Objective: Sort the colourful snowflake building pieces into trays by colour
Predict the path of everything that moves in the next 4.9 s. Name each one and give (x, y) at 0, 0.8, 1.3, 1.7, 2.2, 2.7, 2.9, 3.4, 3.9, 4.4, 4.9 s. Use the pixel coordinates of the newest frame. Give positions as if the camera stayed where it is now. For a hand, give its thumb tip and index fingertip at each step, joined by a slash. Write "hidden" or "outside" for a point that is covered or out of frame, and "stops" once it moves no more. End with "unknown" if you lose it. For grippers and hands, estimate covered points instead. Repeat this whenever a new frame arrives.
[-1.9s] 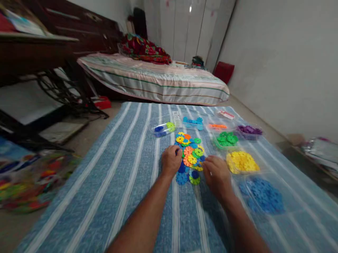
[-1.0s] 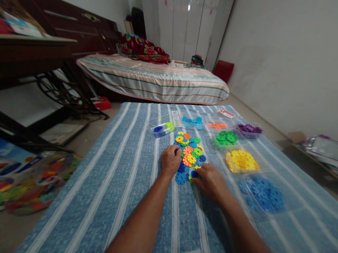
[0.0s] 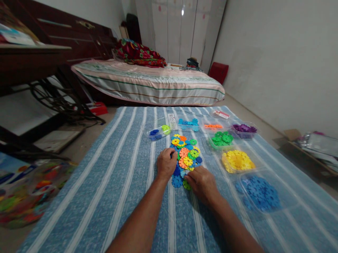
lime green snowflake piece: (186, 185) (186, 185) (186, 185) (186, 185) (186, 185) (186, 185) (186, 185) (186, 185) (185, 187) (168, 141) (167, 129)
left hand: (175, 153)/(176, 153) (175, 153)/(177, 154) (175, 153)/(177, 154) (174, 154)/(174, 151) (188, 194)/(189, 179) (180, 183)/(181, 184) (182, 184)/(182, 179) (180, 187)/(181, 182) (177, 191)/(184, 190) (164, 139)/(166, 140) (161, 124)/(164, 124)
right hand: (187, 176)/(189, 181) (199, 165)/(197, 169) (198, 163)/(197, 163) stops

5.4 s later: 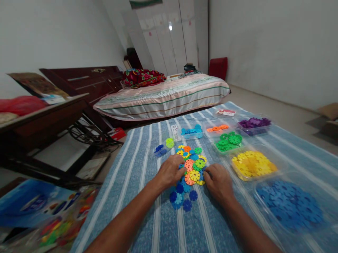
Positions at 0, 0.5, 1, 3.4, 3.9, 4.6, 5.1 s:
orange snowflake piece: (189, 179) (188, 179) (181, 170) (226, 123) stops
left hand: (184, 169)/(185, 166) (188, 184)/(189, 175) (182, 168)/(178, 172) unknown

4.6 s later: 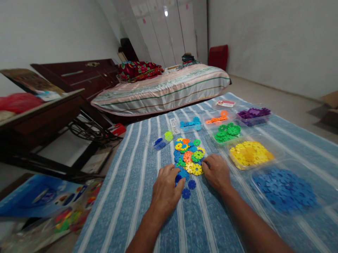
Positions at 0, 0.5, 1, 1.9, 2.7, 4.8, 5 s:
large blue snowflake piece: hidden hidden hidden (178, 197) (263, 173) hidden hidden
large blue snowflake piece: (184, 175) (184, 175) (184, 175) (184, 175) (184, 175) (252, 180) hidden
left hand: (183, 178)/(182, 172) (179, 184)/(180, 181) (181, 182)/(179, 177) (181, 176)/(178, 176) (260, 178)/(255, 179) (246, 181)/(249, 177) (228, 181)/(233, 180)

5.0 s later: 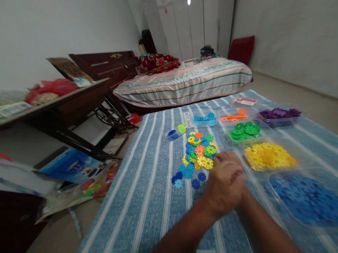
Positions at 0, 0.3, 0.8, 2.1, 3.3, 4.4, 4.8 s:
dark blue snowflake piece: (175, 180) (176, 177) (178, 173) (188, 188) hidden hidden hidden
dark blue snowflake piece: (179, 176) (180, 175) (180, 174) (188, 186) hidden hidden hidden
dark blue snowflake piece: (196, 184) (196, 184) (196, 184) (196, 184) (189, 173) hidden hidden
left hand: (241, 176)/(246, 176) (179, 172)/(180, 173) (179, 177)/(179, 177) (192, 182)/(187, 184) (189, 173)/(188, 173) (177, 137)/(178, 138) (202, 179)/(200, 178)

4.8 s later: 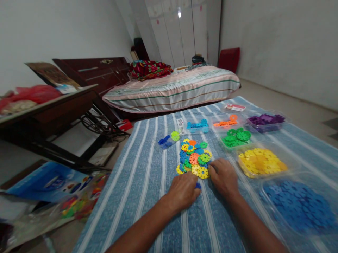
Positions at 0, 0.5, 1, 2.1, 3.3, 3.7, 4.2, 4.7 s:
dark blue snowflake piece: (198, 186) (186, 166) (162, 140) hidden hidden hidden hidden hidden
light blue snowflake piece: (177, 181) (177, 181) (177, 181) (177, 183) (191, 126) hidden hidden hidden
left hand: (199, 191)/(196, 189) (182, 165)/(182, 168) (159, 138)/(161, 138) (176, 188)/(174, 184) (192, 130)/(190, 130) (176, 187)/(173, 188) (173, 204)/(173, 198) (185, 191)/(181, 190)

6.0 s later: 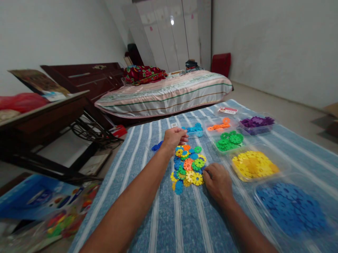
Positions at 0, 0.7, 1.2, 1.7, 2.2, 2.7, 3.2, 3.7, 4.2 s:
light blue snowflake piece: (179, 187) (180, 184) (180, 192) (183, 161) (186, 135) hidden hidden hidden hidden
left hand: (188, 131)/(185, 133) (180, 189)/(177, 192) (181, 197)/(180, 195) (176, 190)/(176, 200) (182, 136)/(184, 139) (178, 154)/(179, 156) (177, 141)/(180, 143) (189, 129)/(187, 128) (189, 129)/(186, 129)

